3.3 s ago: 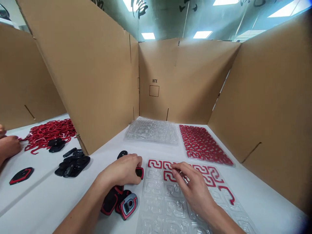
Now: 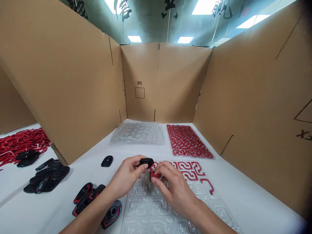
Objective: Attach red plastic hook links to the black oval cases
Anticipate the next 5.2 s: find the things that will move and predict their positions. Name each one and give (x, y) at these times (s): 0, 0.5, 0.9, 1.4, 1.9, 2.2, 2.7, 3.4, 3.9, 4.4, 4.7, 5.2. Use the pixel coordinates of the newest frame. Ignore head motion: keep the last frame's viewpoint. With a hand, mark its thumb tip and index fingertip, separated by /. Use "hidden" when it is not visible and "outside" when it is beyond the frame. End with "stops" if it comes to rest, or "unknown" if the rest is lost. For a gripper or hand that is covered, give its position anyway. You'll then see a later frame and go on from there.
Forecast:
black oval case: (146, 162) (147, 164) (147, 163) (147, 162) (147, 161) (147, 162) (149, 165) (145, 165) (148, 164) (151, 174) (146, 172) (143, 173)
red plastic hook link: (153, 173) (153, 172) (153, 171) (154, 169) (156, 166) (156, 164) (159, 164) (152, 172) (157, 165) (161, 170) (156, 176) (154, 170)
left hand: (150, 165)/(153, 166) (151, 168)/(156, 167) (152, 167)/(156, 166) (152, 166)/(155, 165) (151, 164)/(152, 162) (150, 162)/(150, 164) (153, 166)/(157, 166) (153, 167)/(152, 169) (150, 161)/(154, 166) (159, 172)/(158, 173) (157, 171)/(154, 175) (153, 168)/(152, 172)
right hand: (154, 178)/(154, 180) (156, 178)/(153, 182) (156, 177)/(153, 180) (158, 174)/(155, 178) (159, 170)/(154, 173) (160, 165)/(156, 168) (164, 161)/(160, 161) (153, 173)/(156, 172) (160, 164)/(159, 166) (154, 175)/(157, 169) (157, 181)/(154, 164) (154, 173)/(151, 173)

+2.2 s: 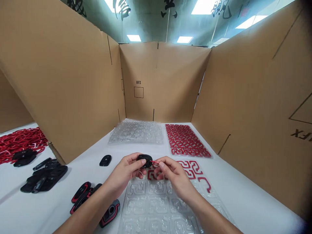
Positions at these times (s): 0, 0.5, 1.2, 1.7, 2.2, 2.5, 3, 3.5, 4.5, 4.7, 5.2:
black oval case: (145, 161) (147, 164) (143, 164) (146, 163) (149, 173) (144, 171) (141, 171) (146, 171) (147, 171) (147, 172) (145, 168)
red plastic hook link: (155, 163) (157, 162) (150, 171) (155, 163) (159, 169) (154, 174) (152, 169) (157, 166) (159, 164) (157, 166) (161, 166)
left hand: (148, 161)/(149, 163) (151, 165)/(155, 165) (151, 166)/(150, 168) (149, 160)/(152, 165) (157, 171)/(156, 172) (155, 170)/(152, 174) (151, 166)/(150, 170) (153, 165)/(154, 171) (155, 167)/(155, 173) (153, 166)/(154, 171) (151, 164)/(149, 167)
right hand: (158, 163)/(154, 167) (162, 160)/(158, 160) (151, 172)/(154, 170) (158, 163)/(157, 164) (152, 173)/(155, 167) (155, 180)/(152, 163) (152, 171)/(149, 172) (156, 165)/(152, 169) (156, 164)/(151, 162) (157, 164)/(152, 164) (162, 159)/(163, 157)

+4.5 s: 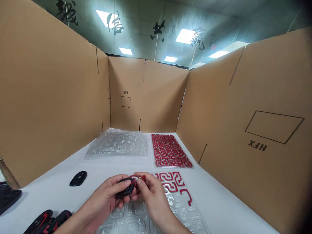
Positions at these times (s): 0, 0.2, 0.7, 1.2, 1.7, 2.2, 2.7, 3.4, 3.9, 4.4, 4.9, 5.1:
black oval case: (125, 187) (125, 188) (123, 183) (124, 188) (127, 192) (121, 194) (119, 184) (128, 183) (124, 184) (123, 185) (111, 169) (87, 150)
red plastic hook link: (139, 178) (137, 180) (141, 179) (145, 178) (142, 175) (139, 180) (136, 183) (140, 179) (140, 176) (134, 184) (140, 177) (139, 176)
left hand: (134, 182)/(134, 188) (132, 181)/(134, 186) (130, 179)/(129, 182) (133, 184)/(130, 186) (133, 181)/(134, 181) (135, 181)/(133, 189) (127, 175)/(128, 175) (132, 191)/(136, 172) (130, 189)/(133, 175) (127, 190)/(134, 178) (113, 172)/(116, 160) (94, 151)/(93, 148)
right hand: (136, 178)/(131, 176) (137, 178)/(132, 179) (143, 171)/(144, 169) (144, 174)/(149, 171) (139, 174)/(141, 175) (142, 172)/(138, 179) (136, 177)/(137, 182) (140, 172)/(140, 179) (145, 170)/(144, 176) (139, 180)/(135, 186) (140, 178)/(138, 183) (139, 178)/(138, 183)

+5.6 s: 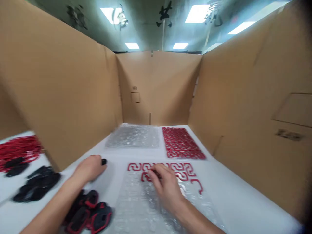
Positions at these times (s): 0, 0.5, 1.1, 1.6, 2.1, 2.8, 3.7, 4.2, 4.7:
red plastic hook link: (149, 172) (150, 168) (151, 167) (143, 165) (152, 176) (153, 174) (148, 168) (148, 168) (144, 176)
left hand: (104, 166)/(100, 168) (111, 160)/(104, 155) (153, 168)/(153, 168) (147, 166)/(146, 169) (153, 177)/(151, 178) (154, 174)/(152, 178) (145, 161)/(147, 166) (146, 161)/(147, 166) unknown
right hand: (150, 171)/(149, 177) (152, 170)/(150, 175) (157, 166)/(154, 165) (172, 149)/(170, 153) (152, 180)/(153, 177) (155, 175)/(153, 171) (154, 164)/(153, 168) (155, 165)/(153, 166) (142, 187)/(142, 182)

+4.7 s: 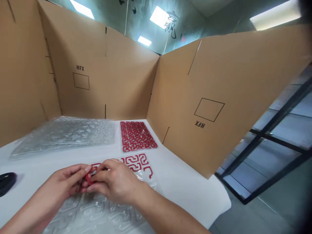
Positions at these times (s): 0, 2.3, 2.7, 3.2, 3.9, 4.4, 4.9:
black oval case: hidden (82, 184) (95, 178) (96, 168) (94, 164) (93, 166) (90, 167)
red plastic hook link: hidden (86, 191) (99, 183) (99, 174) (99, 169) (102, 167) (101, 162)
right hand: (86, 191)/(87, 185) (77, 214)/(90, 179) (93, 190)/(98, 179) (98, 178)/(99, 164) (97, 169)/(102, 174) (105, 163)/(101, 169) (108, 160)/(108, 167)

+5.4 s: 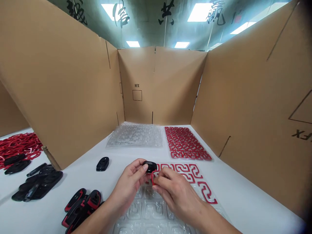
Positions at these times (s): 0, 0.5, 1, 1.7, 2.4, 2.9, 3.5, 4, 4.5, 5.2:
red plastic hook link: (153, 177) (157, 174) (161, 168) (154, 177) (157, 176) (160, 173) (158, 173) (157, 169) (155, 169) (163, 166)
left hand: (150, 165)/(151, 166) (152, 167)/(151, 168) (152, 168)/(150, 167) (152, 169)/(147, 170) (155, 173)/(148, 173) (155, 172)/(151, 172) (152, 169)/(149, 171) (149, 168)/(147, 170) (147, 165)/(147, 166) (154, 170)/(151, 162)
right hand: (156, 185)/(156, 193) (160, 177)/(155, 182) (164, 169)/(161, 174) (158, 182)/(157, 190) (161, 174)/(163, 181) (163, 168)/(163, 179) (163, 172)/(163, 174) (161, 171)/(157, 172) (159, 173)/(157, 169) (162, 167)/(162, 163)

